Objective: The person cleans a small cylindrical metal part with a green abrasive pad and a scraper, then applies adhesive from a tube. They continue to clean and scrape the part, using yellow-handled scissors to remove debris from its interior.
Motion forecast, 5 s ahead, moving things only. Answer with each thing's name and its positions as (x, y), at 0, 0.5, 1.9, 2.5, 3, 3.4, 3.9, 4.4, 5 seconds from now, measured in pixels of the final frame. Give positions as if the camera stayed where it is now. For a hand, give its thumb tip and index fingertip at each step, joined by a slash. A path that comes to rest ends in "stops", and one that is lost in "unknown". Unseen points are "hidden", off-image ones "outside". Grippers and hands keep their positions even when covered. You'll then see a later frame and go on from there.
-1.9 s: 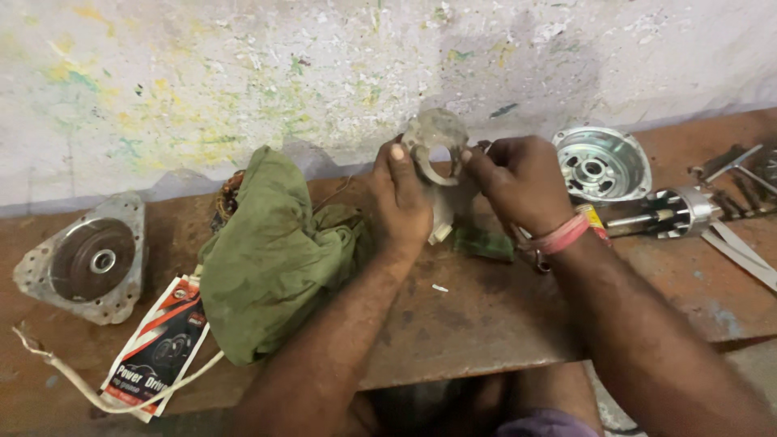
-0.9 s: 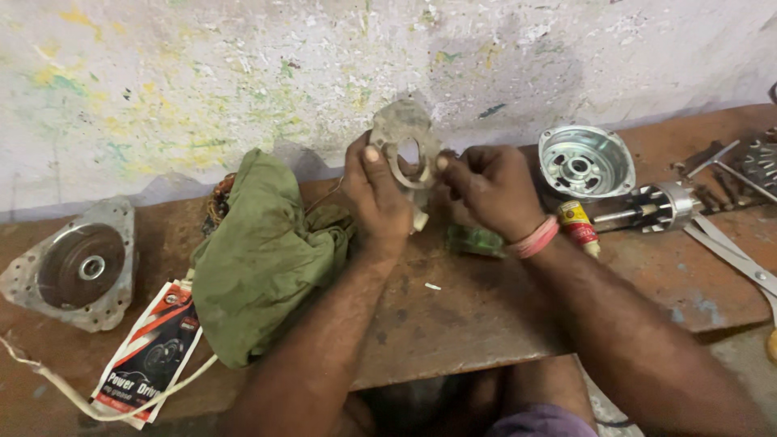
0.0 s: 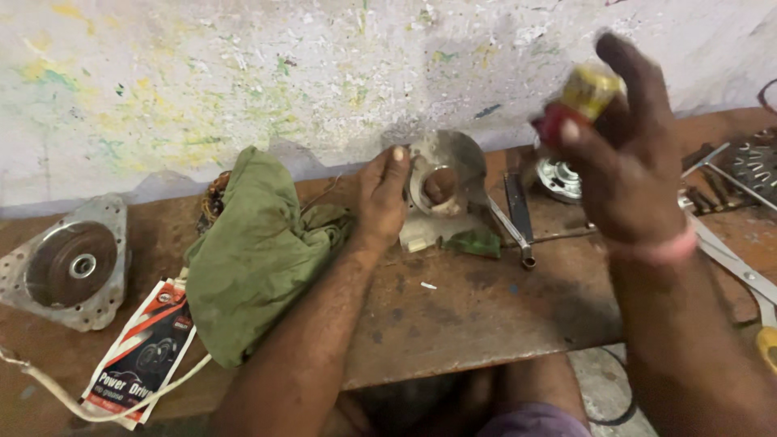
grey metal plate with round hole: (442, 188) (443, 189) (447, 195) (445, 195) (447, 194) (443, 189) (378, 143) (353, 142) (418, 193)
yellow and red adhesive bottle: (575, 107) (440, 79) (439, 93) (435, 98) (445, 95) (464, 97) (512, 167) (548, 221) (548, 221)
rusty cylindrical metal part: (439, 186) (439, 186) (439, 186) (439, 186) (439, 186) (439, 186) (439, 186) (449, 187) (478, 144)
left hand: (397, 153)/(417, 169) (407, 151)/(423, 171) (410, 156)/(432, 165) (408, 155)/(434, 157) (407, 156)/(430, 147) (401, 152)/(428, 160) (302, 117)/(338, 119) (343, 130)/(333, 113) (409, 154)/(411, 148)
right hand: (568, 135)/(602, 57) (437, 91)/(442, 38) (425, 100)/(442, 59) (424, 104)/(441, 65) (431, 105)/(448, 66) (449, 108)/(463, 71) (463, 193)/(470, 162) (442, 216)/(451, 187) (451, 184)/(474, 114)

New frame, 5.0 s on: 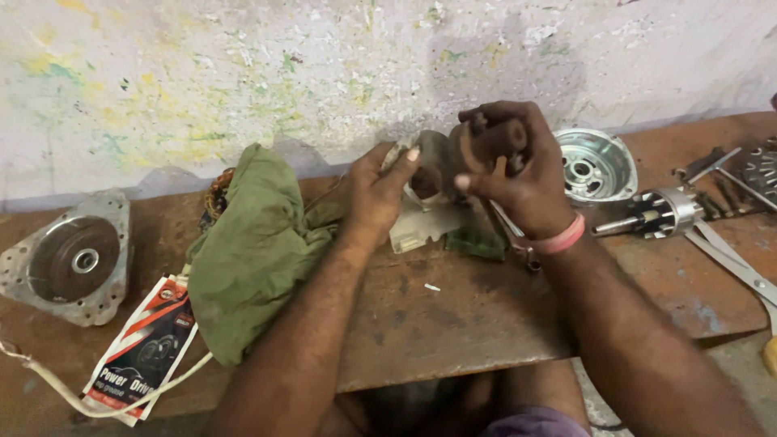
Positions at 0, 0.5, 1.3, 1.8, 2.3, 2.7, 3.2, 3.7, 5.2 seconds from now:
grey metal plate with round hole: (422, 194) (408, 194) (411, 194) (411, 197) (412, 197) (410, 196) (336, 133) (353, 134) (660, 126)
rusty cylindrical metal part: (486, 148) (439, 172) (444, 183) (444, 184) (444, 183) (443, 181) (474, 173) (391, 231) (394, 225)
left hand: (414, 155)/(416, 149) (411, 155)/(421, 151) (407, 152)/(415, 148) (414, 159)/(420, 154) (411, 159)/(421, 154) (411, 158)/(420, 153) (287, 118)/(304, 125) (305, 122)/(320, 120) (400, 232)/(398, 213)
right hand: (457, 187)/(481, 117) (438, 201)/(448, 149) (437, 199)/(440, 160) (434, 198)/(442, 160) (434, 198)/(439, 160) (431, 198)/(440, 160) (458, 176)/(465, 151) (383, 247)/(379, 224) (648, 117)/(649, 100)

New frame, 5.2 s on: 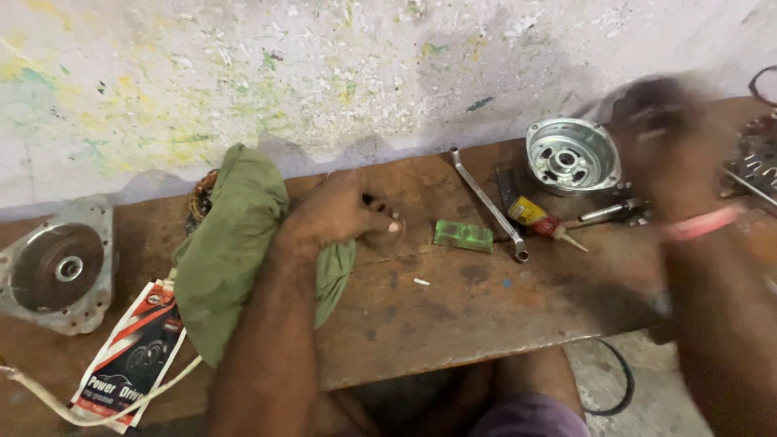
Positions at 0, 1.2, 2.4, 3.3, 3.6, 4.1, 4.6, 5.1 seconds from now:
grey metal plate with round hole: (643, 115) (678, 136) stops
rusty cylindrical metal part: (381, 222) (405, 192) (406, 193) (401, 190) (413, 191) (410, 190) (415, 190) (411, 183)
green abrasive pad: (463, 235) (414, 165) hidden hidden hidden hidden hidden (405, 159)
left hand: (388, 228)/(386, 210) (395, 156)/(384, 169) (388, 149)/(385, 164) (389, 147)/(385, 163) (401, 156)/(394, 168) (399, 156)/(394, 167) (408, 163)/(399, 171) (403, 153)/(399, 167)
right hand: (631, 107)/(632, 90) (410, 163)/(424, 162) (412, 170)/(428, 172) (410, 162)/(426, 164) (406, 154)/(416, 156) (411, 151)/(424, 154) (420, 156)/(432, 162) (423, 155)/(436, 159)

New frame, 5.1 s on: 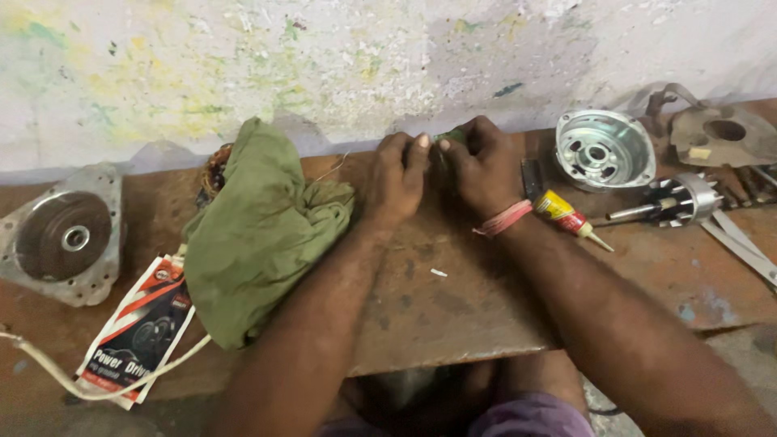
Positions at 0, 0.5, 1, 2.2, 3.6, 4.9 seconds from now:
left hand: (427, 138)/(421, 153) (415, 139)/(409, 150) (417, 142)/(412, 156) (420, 153)/(416, 151) (421, 163)/(415, 157) (423, 168)/(419, 159)
right hand: (447, 141)/(461, 146) (453, 130)/(467, 128) (443, 156)/(461, 159) (432, 153)/(452, 154) (433, 142)/(447, 152) (431, 146)/(448, 152)

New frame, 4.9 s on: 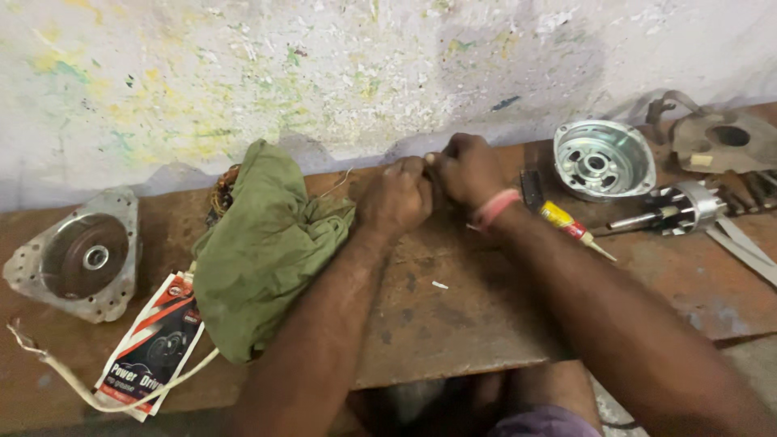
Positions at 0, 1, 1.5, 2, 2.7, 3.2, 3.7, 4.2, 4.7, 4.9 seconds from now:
green abrasive pad: hidden (478, 152) (445, 160) (439, 165) (434, 152) (440, 141) (437, 145) (432, 153) (432, 154) (435, 145)
left hand: (422, 178)/(418, 170) (415, 170)/(420, 167) (429, 169)/(420, 165) stops
right hand: (429, 157)/(447, 161) (475, 132)/(477, 143) (441, 167)/(460, 167) (436, 174)/(440, 161) (429, 154)/(436, 157) (439, 145)/(440, 150) (437, 145)/(435, 146) (433, 154)/(426, 152) (434, 156)/(428, 156) (433, 145)/(423, 153)

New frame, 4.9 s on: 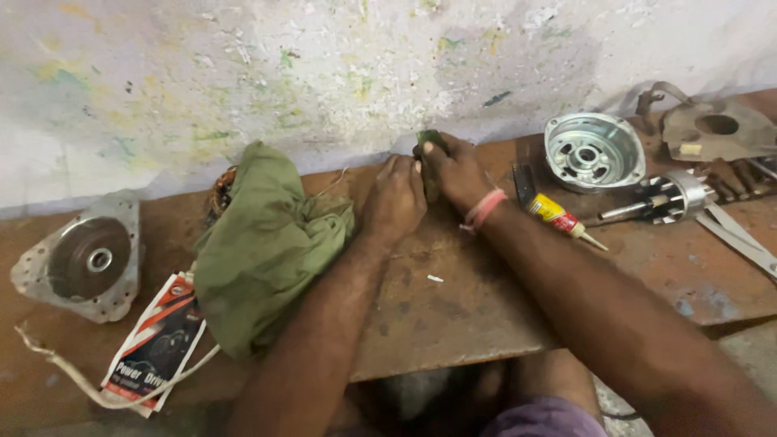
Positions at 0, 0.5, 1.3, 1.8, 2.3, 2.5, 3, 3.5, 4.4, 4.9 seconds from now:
green abrasive pad: (427, 143) (427, 139) (429, 145) (425, 154) (425, 154) (431, 133) (448, 146) (432, 171) (430, 152) (423, 158)
right hand: (426, 143)/(416, 151) (425, 141)/(415, 146) (431, 153)/(429, 154) (427, 155)/(422, 151) (427, 158)/(421, 157) (425, 136)/(417, 149) (447, 153)/(453, 148) (424, 177)/(425, 162) (424, 155)/(422, 160) (424, 156)/(420, 157)

